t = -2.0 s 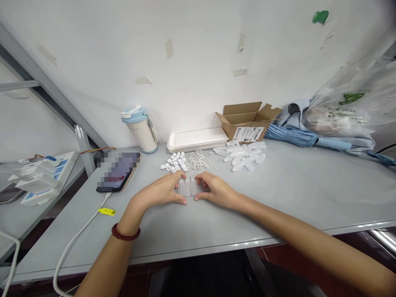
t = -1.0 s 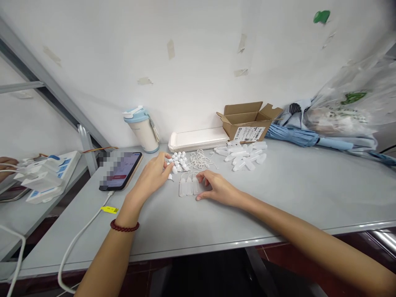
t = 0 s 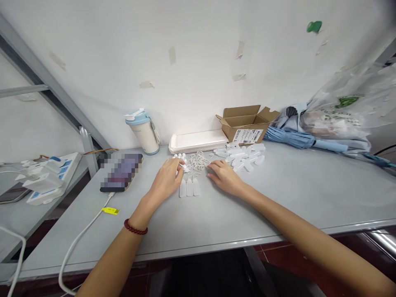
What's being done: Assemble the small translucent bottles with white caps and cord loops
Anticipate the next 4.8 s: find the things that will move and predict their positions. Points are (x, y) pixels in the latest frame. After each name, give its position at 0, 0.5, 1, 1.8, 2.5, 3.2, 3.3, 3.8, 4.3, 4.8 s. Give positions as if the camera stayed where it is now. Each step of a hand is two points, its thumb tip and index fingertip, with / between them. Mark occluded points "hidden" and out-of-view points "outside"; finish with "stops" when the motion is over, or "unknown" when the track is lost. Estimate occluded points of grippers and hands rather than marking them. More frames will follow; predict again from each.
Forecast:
small translucent bottle: hidden hidden hidden (236, 156) (202, 174) (203, 171) (203, 171) (202, 173) (204, 173) (202, 184)
thin white plastic insert: hidden (190, 168) (193, 167) (190, 169) (197, 171) (199, 169) (198, 169) hidden hidden hidden
left hand: (182, 168)/(186, 166) (192, 172)/(197, 169) (193, 167)/(194, 169) (191, 169)/(192, 172) (196, 172)/(197, 173) (198, 172)/(200, 170) (199, 171)/(199, 172) (202, 172)/(202, 174) (202, 179)/(205, 170) (205, 190)/(204, 177)
right hand: (210, 174)/(206, 169) (208, 172)/(202, 161) (206, 184)/(191, 167) (240, 158)/(232, 154) (205, 178)/(200, 170) (205, 175)/(204, 170) (205, 175)/(203, 171) (205, 179)/(199, 169) (203, 176)/(206, 172) (203, 176)/(205, 180)

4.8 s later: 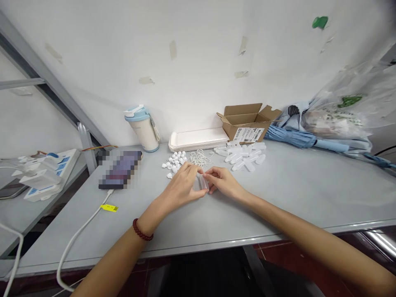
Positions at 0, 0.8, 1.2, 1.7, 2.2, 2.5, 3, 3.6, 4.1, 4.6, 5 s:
small translucent bottle: hidden hidden hidden hidden hidden hidden (220, 152) (219, 153) (213, 157) (205, 162) (203, 165)
thin white plastic insert: hidden hidden hidden hidden hidden hidden hidden (192, 148) (196, 151) (195, 162) (195, 164)
left hand: (205, 189)/(204, 175) (201, 192)/(200, 174) (198, 198)/(198, 179) (198, 195)/(200, 180) (202, 185)/(199, 175) (200, 168)/(202, 170) (198, 163)/(200, 157) (190, 155)/(194, 150) (193, 156)/(195, 152) (194, 162)/(193, 160) (198, 164)/(200, 162)
right hand: (203, 175)/(205, 179) (207, 181)/(205, 180) (207, 192)/(205, 178) (205, 193)/(203, 179) (204, 185)/(205, 174) (222, 155)/(217, 152) (222, 157)/(219, 160) (221, 155)/(216, 156) (215, 161)/(215, 160) (210, 164)/(212, 160) (208, 168)/(209, 162)

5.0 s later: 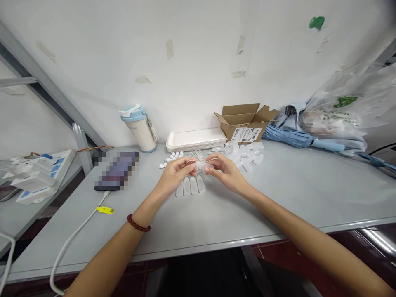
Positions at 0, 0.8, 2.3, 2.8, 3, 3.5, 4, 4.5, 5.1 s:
small translucent bottle: (201, 166) (202, 169) (207, 176) (207, 181) stops
left hand: (196, 165)/(198, 162) (202, 166)/(199, 172) (207, 185)/(209, 168) (207, 191)/(211, 174) (206, 191)/(210, 176) (206, 190)/(209, 176) (207, 191)/(208, 177) (205, 183)/(205, 171) (185, 162)/(194, 162)
right hand: (205, 169)/(207, 162) (202, 175)/(201, 167) (207, 170)/(201, 160) (213, 174)/(203, 164) (214, 173)/(205, 165) (212, 177)/(205, 173) (211, 178)/(205, 172) (213, 178)/(205, 172) (237, 163)/(224, 158)

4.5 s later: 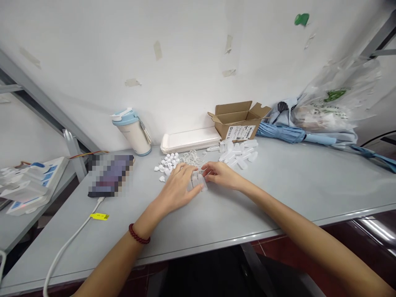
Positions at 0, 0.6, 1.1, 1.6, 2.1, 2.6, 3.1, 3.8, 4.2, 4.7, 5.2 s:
small translucent bottle: hidden (223, 157) (225, 156) (224, 157) (226, 159) (204, 165) (203, 166) (204, 166) (205, 165) (208, 174) (208, 178)
left hand: (200, 184)/(199, 171) (180, 163)/(189, 163) (182, 167)/(194, 169) (181, 167)/(190, 168) (182, 162)/(191, 159) (199, 161)/(199, 166) (199, 163)/(198, 165) (202, 165)/(197, 155) (202, 168)/(202, 159) (212, 180)/(212, 168) (210, 185)/(207, 171)
right hand: (208, 177)/(201, 172) (232, 161)/(220, 157) (239, 161)/(225, 161) (242, 164)/(227, 163) (234, 163)/(224, 160) (207, 169)/(204, 165) (204, 171)/(203, 167) (203, 171)/(200, 160) (204, 167)/(206, 164) (203, 168)/(207, 169) (210, 171)/(213, 179)

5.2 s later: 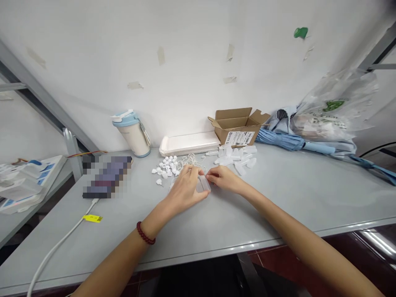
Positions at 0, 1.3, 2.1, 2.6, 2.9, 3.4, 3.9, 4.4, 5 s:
small translucent bottle: hidden (219, 161) (222, 161) (222, 162) (221, 161) (202, 169) (203, 169) (204, 168) (206, 169)
thin white plastic insert: hidden hidden (186, 156) (183, 155) (180, 161) (195, 167) (196, 172) (199, 169) (204, 155)
left hand: (207, 190)/(205, 176) (187, 169)/(190, 170) (186, 155)/(185, 159) (184, 153)/(181, 157) (181, 159)/(180, 161) (196, 167)/(199, 166) (198, 170)/(204, 167) (198, 169)/(206, 167) (208, 176)/(209, 161)
right hand: (208, 176)/(210, 184) (227, 162)/(217, 161) (229, 164)/(219, 160) (230, 164)/(220, 162) (229, 164)/(220, 161) (205, 174)/(202, 166) (205, 173)/(201, 162) (205, 170)/(204, 162) (207, 167)/(203, 163)

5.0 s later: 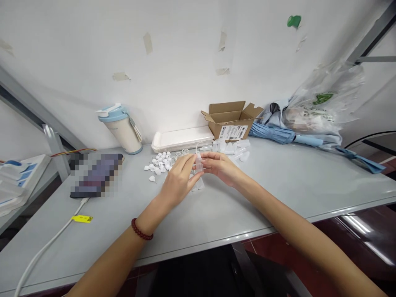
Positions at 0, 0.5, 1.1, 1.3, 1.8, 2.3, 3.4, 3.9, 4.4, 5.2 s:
small translucent bottle: (199, 164) (201, 165) (202, 168) (204, 171) (205, 177) (205, 179) (205, 180) (205, 180) (207, 180) (208, 183)
left hand: (202, 171)/(203, 156) (203, 172)/(203, 157) (203, 174)/(205, 160) (205, 178)/(203, 162) (207, 184)/(205, 170) (206, 186)/(206, 172) (207, 186)/(206, 175) (207, 188)/(205, 173) (207, 189)/(203, 173) (203, 176)/(197, 166)
right hand: (200, 161)/(196, 158) (201, 161)/(195, 160) (201, 160)/(197, 161) (203, 163)/(200, 167) (209, 173)/(207, 177) (209, 174)/(205, 175) (209, 174)/(206, 176) (209, 175)/(206, 177) (210, 176)/(206, 178) (211, 189)/(209, 179)

